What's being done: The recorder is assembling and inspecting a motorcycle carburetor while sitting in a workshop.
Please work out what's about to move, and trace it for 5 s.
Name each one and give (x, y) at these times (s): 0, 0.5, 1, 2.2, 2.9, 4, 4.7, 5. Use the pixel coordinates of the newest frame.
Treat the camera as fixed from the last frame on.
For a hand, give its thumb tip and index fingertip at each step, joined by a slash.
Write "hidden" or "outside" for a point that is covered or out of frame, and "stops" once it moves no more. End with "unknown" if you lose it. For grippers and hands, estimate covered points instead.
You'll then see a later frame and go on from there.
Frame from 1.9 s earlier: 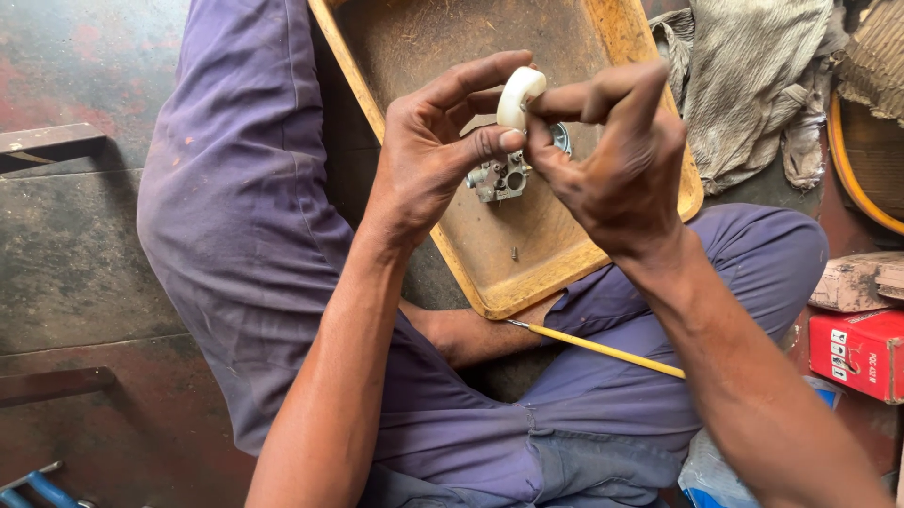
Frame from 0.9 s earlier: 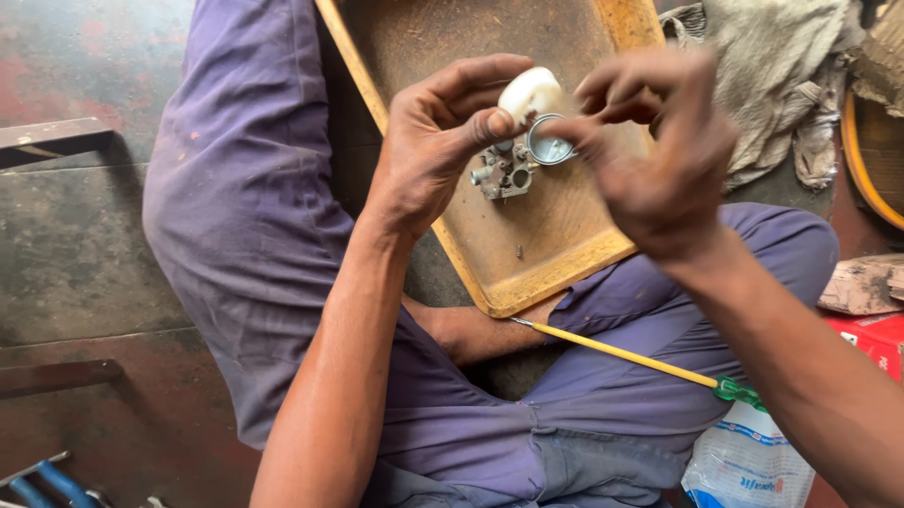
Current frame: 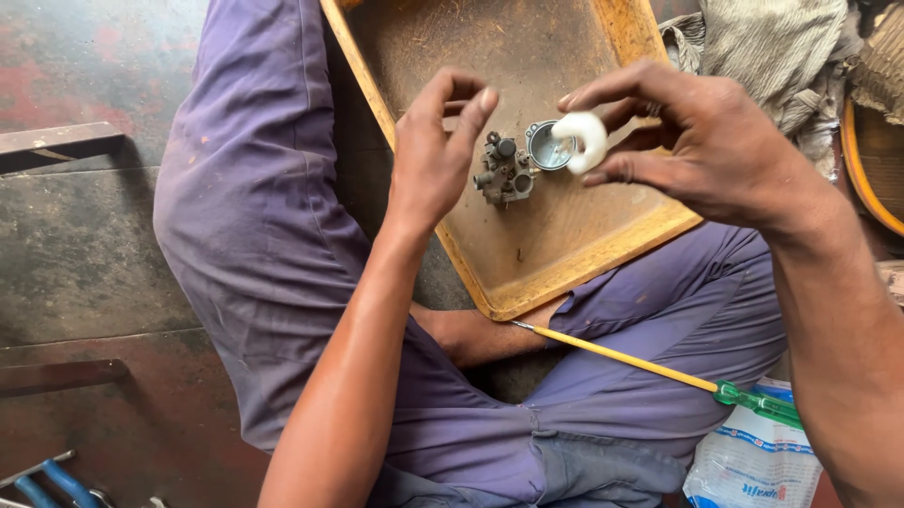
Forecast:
white plastic carburetor float: (583, 141) (609, 114) (594, 127) (569, 140) (546, 155) (536, 190) (552, 189) (511, 143)
grey metal carburetor body: (504, 169) (507, 152) (524, 154) (497, 166) (514, 165) (485, 128) (457, 168) hidden
left hand: (498, 98)/(482, 89) (526, 172)/(490, 113) (522, 149)/(525, 97) (522, 139)/(517, 108) (509, 150)/(537, 91) (503, 159)/(471, 68) (560, 215)/(568, 154) (531, 172)/(519, 108)
right hand: (597, 170)/(580, 100) (610, 153)/(614, 77) (603, 167)/(599, 93) (583, 165)/(571, 104) (561, 189)/(548, 116) (565, 171)/(528, 158) (600, 165)/(546, 152) (567, 190)/(553, 160)

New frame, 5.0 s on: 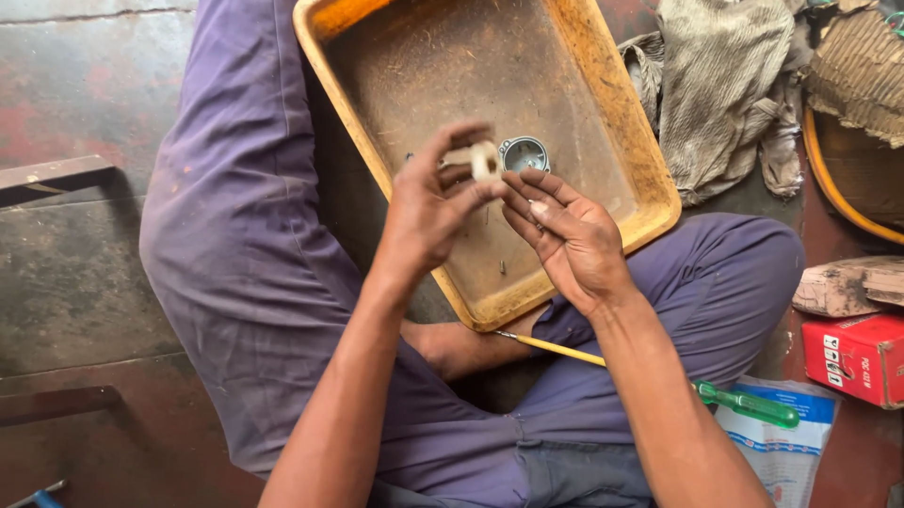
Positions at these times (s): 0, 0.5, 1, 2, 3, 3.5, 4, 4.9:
white plastic carburetor float: (482, 161) (466, 158) (483, 160) (494, 159) (501, 162) (502, 160) (500, 159) (515, 170)
left hand: (502, 187)/(487, 127) (461, 141)/(475, 158) (469, 149)/(486, 155) (479, 156)/(499, 153) (490, 166)/(499, 157) (488, 162)/(500, 158) (485, 160)/(500, 160) (461, 165)/(431, 128)
right hand: (540, 203)/(525, 174) (533, 182)/(530, 174) (516, 163)/(513, 159) (501, 168)/(511, 153) (498, 169)/(512, 153) (500, 170)/(514, 156) (504, 175)/(518, 161) (500, 189)/(522, 145)

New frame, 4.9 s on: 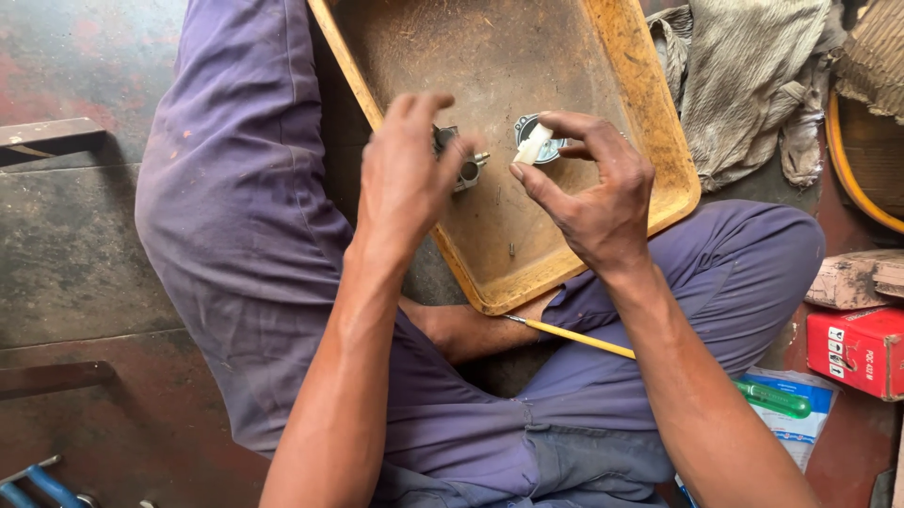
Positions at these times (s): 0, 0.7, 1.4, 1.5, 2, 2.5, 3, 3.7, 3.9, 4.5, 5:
white plastic carburetor float: (533, 145) (562, 121) (561, 118) (560, 119) (557, 116) (557, 118) (554, 118) (553, 117) (554, 110) stops
grey metal carburetor body: (459, 159) (538, 135) (530, 129) (527, 130) (524, 125) (523, 125) (521, 125) (519, 123) stops
left hand: (474, 139)/(444, 98) (563, 176)/(541, 81) (563, 174)/(518, 94) (564, 174)/(518, 95) (567, 173)/(517, 98) (564, 172)/(513, 98) (564, 172)/(512, 100) (561, 171)/(515, 100) (561, 169)/(523, 95) (554, 165)/(536, 95) (552, 163)/(533, 95)
right hand: (515, 166)/(542, 119) (541, 141)/(590, 107) (539, 146)/(595, 105) (539, 147)/(596, 107) (534, 144)/(592, 106) (535, 143)/(591, 105) (532, 144)/(588, 105) (535, 144)/(587, 105) (535, 140)/(587, 101) (530, 134)/(579, 101) (527, 136)/(554, 96)

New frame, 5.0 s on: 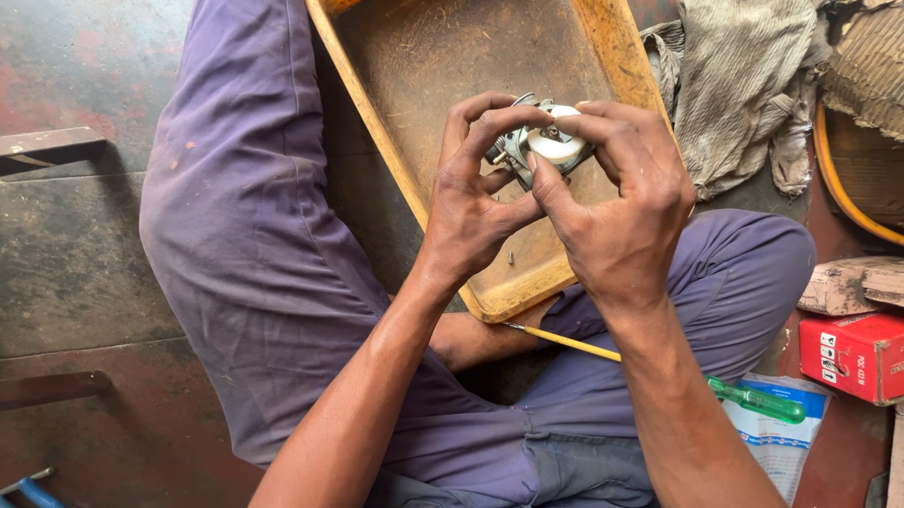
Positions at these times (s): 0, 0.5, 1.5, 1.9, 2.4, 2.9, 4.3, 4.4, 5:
white plastic carburetor float: (558, 134) (550, 134) (551, 139) (526, 116) (478, 102) (524, 142) (540, 158) stops
grey metal carburetor body: (527, 141) (522, 143) (520, 146) (500, 131) (461, 107) (518, 144) (533, 162) stops
left hand: (561, 184)/(544, 119) (560, 185)/(541, 115) (562, 188)/(538, 118) (538, 160)/(503, 92) (501, 146)/(468, 81) (532, 200)/(514, 114) (543, 217)/(534, 129) (543, 217)/(534, 129) (534, 203)/(535, 130)
right hand: (537, 159)/(566, 121) (535, 153)/(561, 123) (530, 156)/(553, 105) (589, 124)/(602, 111) (493, 204)/(492, 203) (636, 103)/(629, 90) (568, 120)/(563, 114) (567, 124)/(563, 109) (522, 185)/(553, 92)

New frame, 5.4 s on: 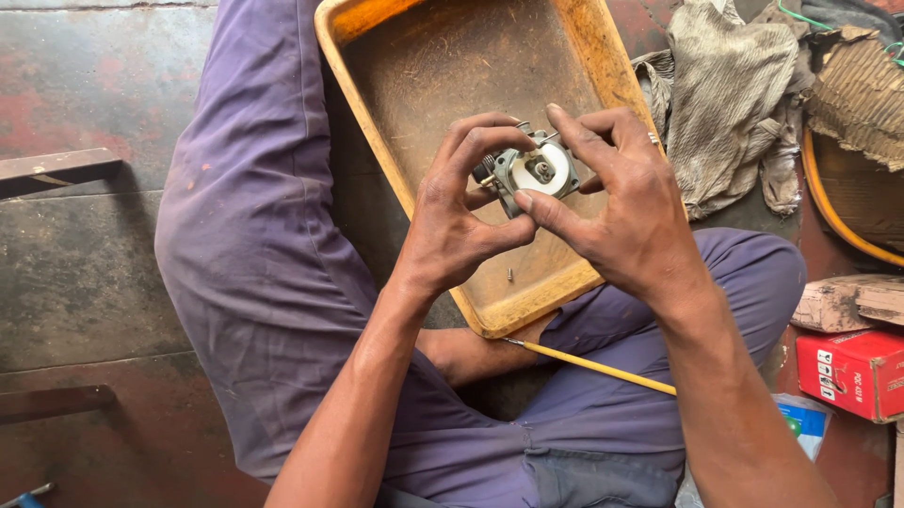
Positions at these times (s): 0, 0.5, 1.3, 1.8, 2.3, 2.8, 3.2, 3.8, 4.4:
white plastic carburetor float: (541, 169) (540, 163) (553, 170) (555, 169) (496, 157) (497, 170) (495, 165) hidden hidden
grey metal carburetor body: (525, 174) (523, 168) (531, 170) (533, 169) (481, 159) (485, 167) (482, 162) (497, 156) (504, 157)
round metal float bowl: (536, 173) (536, 173) (536, 173) (536, 173) (536, 173) (556, 174) (552, 166) (515, 164) (533, 163)
left hand: (532, 218)/(530, 147) (534, 213)/(527, 138) (549, 216)/(537, 144) (553, 209)/(537, 137) (496, 194)/(479, 115) (496, 203)/(484, 122) (495, 199)/(474, 119) (518, 201)/(497, 114) (528, 198)/(496, 110)
right hand: (520, 203)/(550, 113) (521, 191)/(563, 118) (533, 181)/(563, 129) (527, 185)/(555, 135) (537, 202)/(564, 139) (524, 194)/(554, 138) (582, 148)/(558, 127) (504, 192)/(532, 129) (522, 186)/(547, 123)

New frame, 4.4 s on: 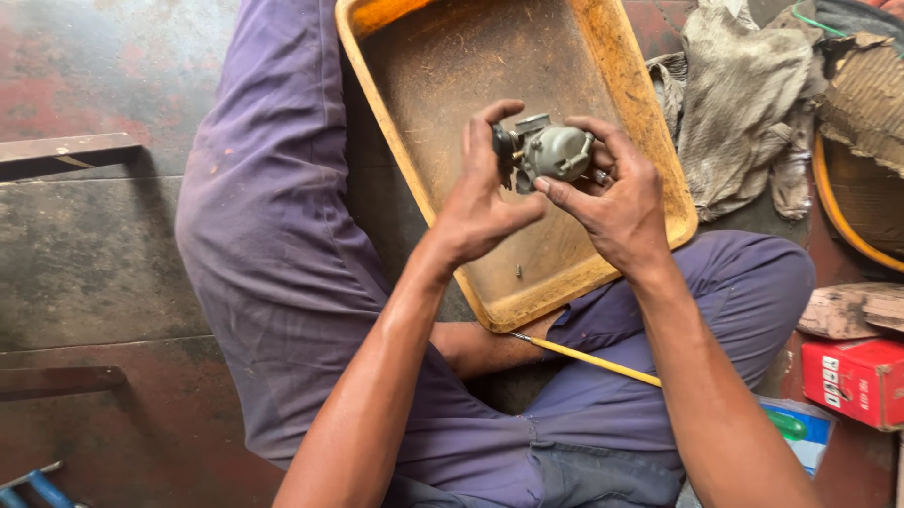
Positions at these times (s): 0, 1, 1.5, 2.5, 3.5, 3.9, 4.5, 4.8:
grey metal carburetor body: (523, 152) (506, 147) (506, 144) (458, 136) (438, 141) (447, 143) (455, 138) (461, 137)
round metal float bowl: (561, 152) (543, 166) (544, 156) (496, 139) (476, 142) (486, 150) (495, 146) (502, 147)
yellow screwdriver shaft: (610, 367) (610, 367) (610, 367) (744, 337) (706, 317) (695, 311) (701, 254) (744, 264)
green screwdriver handle: (783, 422) (783, 422) (783, 422) hidden (603, 154) (526, 228) (537, 262) (537, 262)
left hand: (545, 193)/(517, 105) (578, 183)/(494, 126) (569, 175)/(489, 125) (519, 145)/(444, 119) (498, 143)/(428, 129) (511, 149)/(434, 131) (517, 154)/(442, 133) (527, 152)/(451, 127)
right hand: (539, 181)/(567, 120) (529, 188)/(556, 134) (535, 199)/(584, 132) (692, 313)/(751, 305) (667, 206)/(651, 212) (560, 264)/(614, 274) (650, 277)/(679, 237) (713, 264)/(715, 248)

